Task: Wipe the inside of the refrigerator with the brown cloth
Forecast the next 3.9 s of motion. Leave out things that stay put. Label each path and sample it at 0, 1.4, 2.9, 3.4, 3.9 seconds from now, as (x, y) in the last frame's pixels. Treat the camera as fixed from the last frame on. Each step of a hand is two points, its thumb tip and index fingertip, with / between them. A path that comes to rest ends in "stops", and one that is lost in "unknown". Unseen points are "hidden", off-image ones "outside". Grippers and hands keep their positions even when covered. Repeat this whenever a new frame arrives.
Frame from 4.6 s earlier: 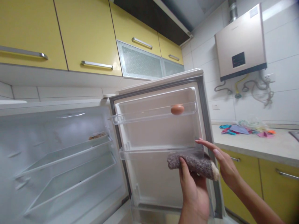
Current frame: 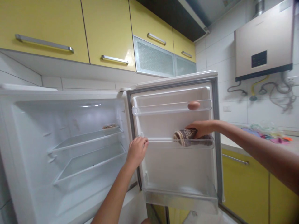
brown patterned cloth: (191, 138) (154, 138) (190, 135) (185, 133) (153, 135)
left hand: (148, 142)/(149, 143) (145, 143)/(137, 132) (145, 143)/(141, 143) (145, 143)/(142, 141) (146, 144)/(142, 136)
right hand: (195, 139)/(188, 136) (154, 138)/(149, 137) (197, 139)/(191, 134) (189, 136)/(186, 132) (156, 140)/(154, 133)

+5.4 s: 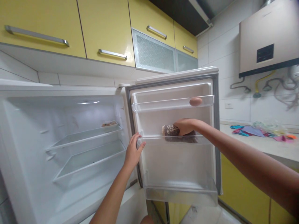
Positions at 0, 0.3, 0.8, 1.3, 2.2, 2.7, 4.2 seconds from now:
brown patterned cloth: (178, 133) (161, 133) (147, 120) (158, 130) (176, 120) (190, 120) (188, 119)
right hand: (180, 138)/(178, 133) (162, 136)/(159, 130) (150, 123)/(145, 120) (164, 130)/(162, 131) (182, 123)/(182, 119) (191, 122)/(197, 116) (189, 120)/(191, 116)

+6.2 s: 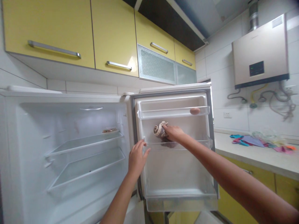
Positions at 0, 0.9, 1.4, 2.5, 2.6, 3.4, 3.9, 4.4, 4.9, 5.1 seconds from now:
brown patterned cloth: (164, 134) (182, 141) (156, 142) (171, 129) (171, 126) (155, 131) (128, 125) (140, 115) (166, 112) (182, 110)
left hand: (148, 149)/(147, 147) (148, 149)/(147, 147) (148, 149)/(147, 144) (150, 147)/(149, 140) (153, 145)/(154, 140) (151, 135)/(153, 131) (120, 126)/(129, 119) (148, 118)/(141, 110) (179, 126)/(184, 115) (191, 126)/(201, 116)
right hand: (167, 135)/(163, 128) (183, 140)/(178, 139) (157, 141)/(154, 138) (179, 130)/(176, 118) (175, 128)/(175, 114) (159, 127)/(156, 122) (140, 127)/(136, 124) (211, 107)/(205, 105) (217, 109)/(210, 105) (223, 111)/(217, 102)

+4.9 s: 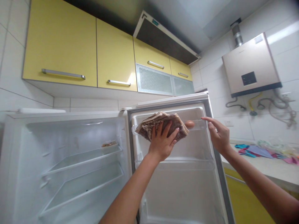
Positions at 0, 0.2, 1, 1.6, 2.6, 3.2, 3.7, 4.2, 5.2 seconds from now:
brown patterned cloth: (162, 127) (176, 125) (151, 128) (145, 137) (138, 137) (157, 135) (192, 133) (141, 138) (189, 125)
white refrigerator door: (174, 161) (174, 162) (176, 167) hidden (175, 167) (174, 168) (174, 167) stops
left hand: (174, 141)/(179, 130) (186, 141)/(195, 131) (160, 139)/(155, 127) (141, 134)/(143, 132) (132, 132)/(139, 133) (152, 132)/(157, 130) (185, 128)/(187, 128) (145, 138)/(135, 134) (196, 135)/(205, 124)
right hand: (209, 124)/(203, 119) (214, 126)/(208, 117) (219, 127)/(213, 118) unknown

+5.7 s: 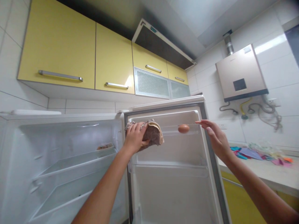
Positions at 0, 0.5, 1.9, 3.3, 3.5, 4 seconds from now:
brown patterned cloth: (147, 134) (141, 121) (182, 123) (141, 125) (153, 124) (178, 122)
brown egg: (184, 129) (184, 129) (195, 128) (191, 127) stops
left hand: (147, 140)/(147, 124) (142, 122)/(146, 118) (181, 122)/(184, 119) (143, 123)/(139, 122) (149, 124)/(148, 121) (175, 122)/(172, 118)
right hand: (207, 128)/(201, 122) (205, 128)/(200, 122) (202, 128)/(196, 123) (200, 129)/(196, 123) stops

